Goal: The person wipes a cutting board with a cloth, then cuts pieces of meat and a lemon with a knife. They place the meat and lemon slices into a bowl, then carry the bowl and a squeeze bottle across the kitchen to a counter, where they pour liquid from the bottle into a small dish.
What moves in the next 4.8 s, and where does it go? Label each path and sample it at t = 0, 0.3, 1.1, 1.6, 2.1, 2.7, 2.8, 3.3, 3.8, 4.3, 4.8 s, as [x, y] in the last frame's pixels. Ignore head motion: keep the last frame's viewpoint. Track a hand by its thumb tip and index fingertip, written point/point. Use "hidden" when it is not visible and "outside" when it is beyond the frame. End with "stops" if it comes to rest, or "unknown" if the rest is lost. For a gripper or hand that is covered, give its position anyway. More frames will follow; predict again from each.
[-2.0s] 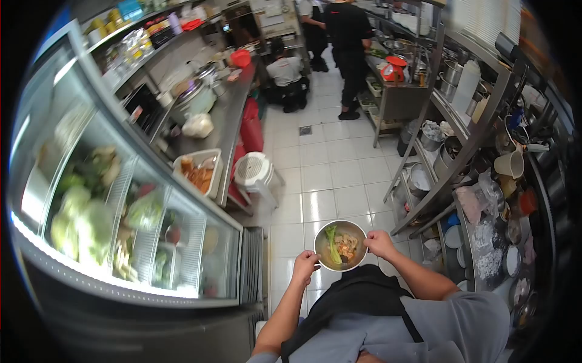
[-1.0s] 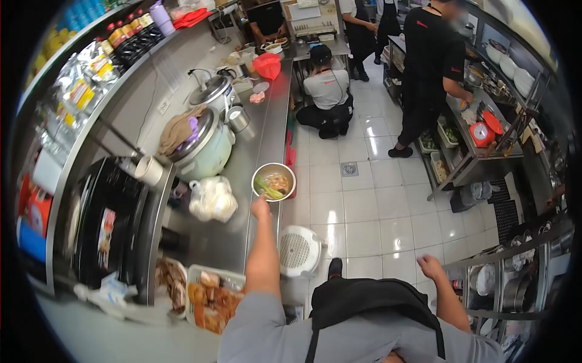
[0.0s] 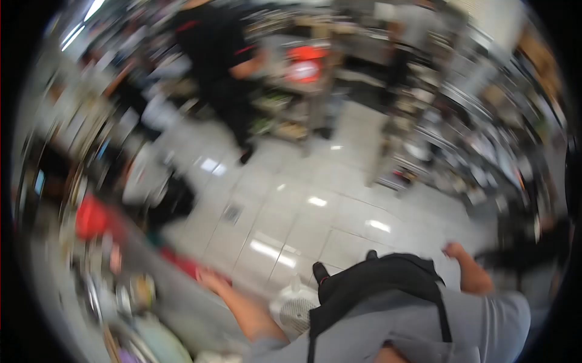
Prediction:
pale pink cloth: hidden [515, 168] [515, 168] [515, 168] [516, 167] [509, 164] [511, 157] [508, 154] [522, 176] [504, 158] [518, 176]
chef's knife with orange handle: hidden hidden [516, 167] [516, 167] [516, 167] [518, 174] [522, 182] [527, 205] [530, 197] [529, 201] [529, 202]
left hand: [199, 270]/[197, 268] [303, 230]/[304, 237] [394, 229]/[384, 231] [451, 199]/[442, 197] [522, 173]/[522, 167] [515, 163]/[513, 159] [517, 157]/[516, 153] [514, 157]/[514, 155] [525, 174]/[527, 171] [512, 159]/[511, 155] [523, 175]/[524, 171]
right hand: [441, 250]/[446, 254] [439, 258]/[439, 259] [452, 272]/[451, 274] [493, 242]/[492, 244] [518, 206]/[518, 206] [523, 187]/[521, 187] [527, 196]/[525, 195] [529, 218]/[528, 217] [530, 210]/[530, 209] [530, 215]/[529, 213] [529, 216]/[529, 215]

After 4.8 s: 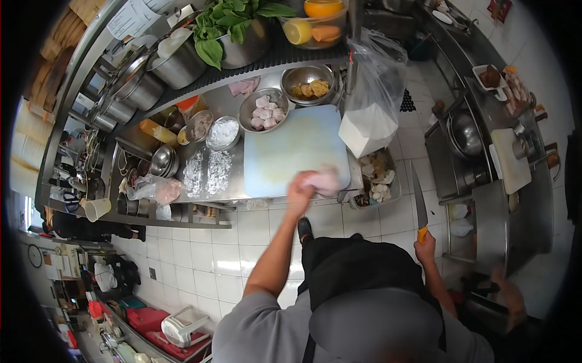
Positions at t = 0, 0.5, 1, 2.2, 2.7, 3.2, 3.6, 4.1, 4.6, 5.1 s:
pale pink cloth: [322, 181] [290, 161] [372, 188] [337, 171] [305, 159] [305, 179] [363, 199] [295, 155] [385, 198] [319, 180]
chef's knife with orange handle: [419, 204] [428, 211] [429, 214] [427, 205] [424, 207] [433, 206] [392, 180] [371, 210] [419, 201] [348, 193]
left hand: [311, 189]/[315, 175] [299, 165]/[288, 155] [378, 190]/[377, 182] [339, 177]/[344, 165] [314, 163]/[305, 156] [304, 185]/[303, 171] [359, 196]/[361, 189] [300, 149]/[293, 150] [384, 204]/[380, 192] [319, 172]/[315, 167]
right hand: [418, 242]/[419, 237] [423, 247]/[425, 239] [423, 252]/[425, 244] [424, 243]/[426, 236] [422, 244]/[423, 239] [430, 244]/[430, 238] [403, 222]/[404, 212] [396, 243]/[402, 233] [415, 239]/[421, 228] [378, 222]/[379, 214]

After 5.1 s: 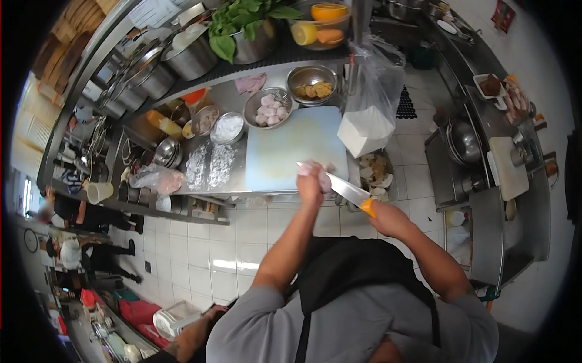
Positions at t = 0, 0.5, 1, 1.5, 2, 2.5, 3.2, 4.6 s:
pale pink cloth: [318, 176] [312, 163] [276, 177] [236, 166] [235, 174] stops
chef's knife with orange handle: [346, 189] [422, 214] [389, 202] [329, 171] [325, 160] [327, 160] [330, 161] [383, 185]
left hand: [319, 167]/[315, 163] [316, 174]/[313, 165] [277, 184]/[274, 173] [238, 168]/[230, 165] [245, 215]/[247, 219] [238, 180]/[240, 179] [223, 196]/[221, 197] [316, 86]/[310, 79]
right hand: [374, 218]/[375, 210] [420, 250]/[425, 246] [400, 241]/[406, 237] [347, 209]/[355, 203] [342, 191]/[350, 184] [341, 194]/[348, 187] [344, 192]/[350, 185] [403, 212]/[400, 210]

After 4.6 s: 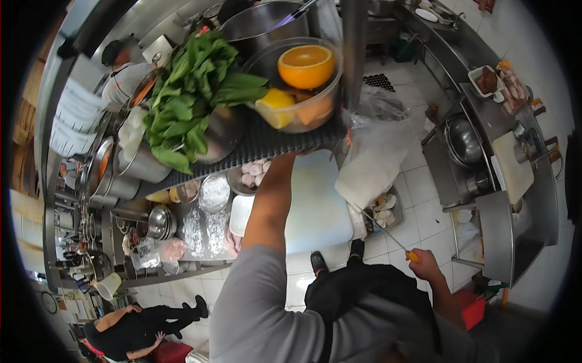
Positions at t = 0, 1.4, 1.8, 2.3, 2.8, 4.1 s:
chef's knife with orange handle: [389, 236] [334, 222] [318, 213] [308, 217] [319, 223] [307, 220]
left hand: [301, 131]/[293, 122] [313, 223]/[310, 214] [313, 223]/[310, 213] [310, 224]/[306, 217] stops
right hand: [412, 262]/[409, 259] [355, 234]/[355, 230] [349, 229]/[347, 225] [338, 230]/[338, 226] [346, 237]/[346, 232] [337, 237]/[337, 232]

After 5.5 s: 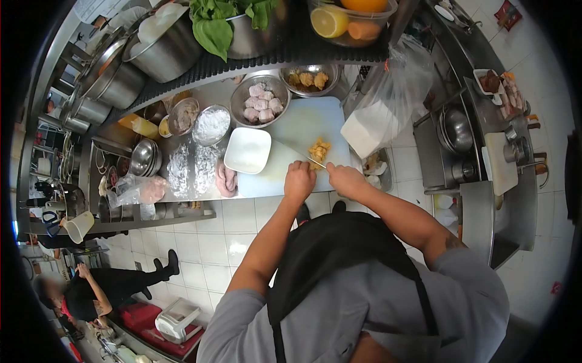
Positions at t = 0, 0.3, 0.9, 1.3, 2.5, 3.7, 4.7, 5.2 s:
chef's knife with orange handle: [307, 158] [312, 166] [339, 158] [333, 156] [331, 163] [346, 156] [350, 172] [360, 166]
golden fried meat piece: [318, 152] [317, 154] [316, 155] [318, 153] [313, 151] [250, 152] stops
golden fried meat piece: hidden hidden hidden hidden hidden [304, 79] [311, 108] [315, 122]
left hand: [311, 170]/[307, 165] [309, 172]/[305, 169] [310, 173]/[303, 153] [316, 167]/[313, 143] [317, 151]/[302, 142] [316, 169]/[313, 162] [314, 75]/[313, 61] [316, 129]/[313, 115]
right hand: [336, 175]/[335, 170] [339, 184]/[340, 181] [356, 180]/[357, 175] [354, 183]/[357, 178] [346, 183]/[351, 180] [360, 180]/[366, 175] [366, 199]/[370, 195] [377, 195]/[382, 191]

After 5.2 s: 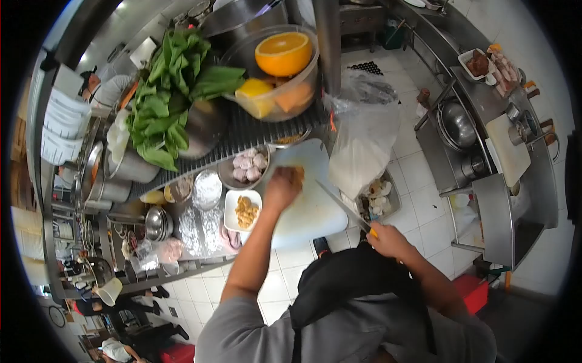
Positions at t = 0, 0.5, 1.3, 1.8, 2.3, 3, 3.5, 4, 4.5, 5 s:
chef's knife with orange handle: [348, 210] [318, 207] [311, 206] [309, 205] [306, 203] [298, 205] [308, 209] [303, 202] [300, 201] [307, 214]
golden fried meat piece: [297, 174] [316, 215] [308, 207] [311, 205] [310, 206] [310, 210] [312, 210] [303, 210] stops
left hand: [297, 183]/[292, 170] [315, 221]/[308, 210] [307, 215]/[301, 208] [311, 213]/[305, 206] [308, 215]/[304, 206] [307, 215]/[303, 210] [308, 215]/[302, 209] [230, 238]/[225, 236] [254, 239]/[246, 236] [305, 219]/[299, 213]
right hand: [369, 236]/[375, 230] [346, 228]/[349, 222] [337, 226]/[339, 221] [339, 225]/[339, 220] [337, 217]/[336, 212] [328, 219]/[326, 213] [337, 227]/[336, 221] [333, 223]/[333, 218] [331, 217]/[330, 212] [337, 230]/[336, 225]

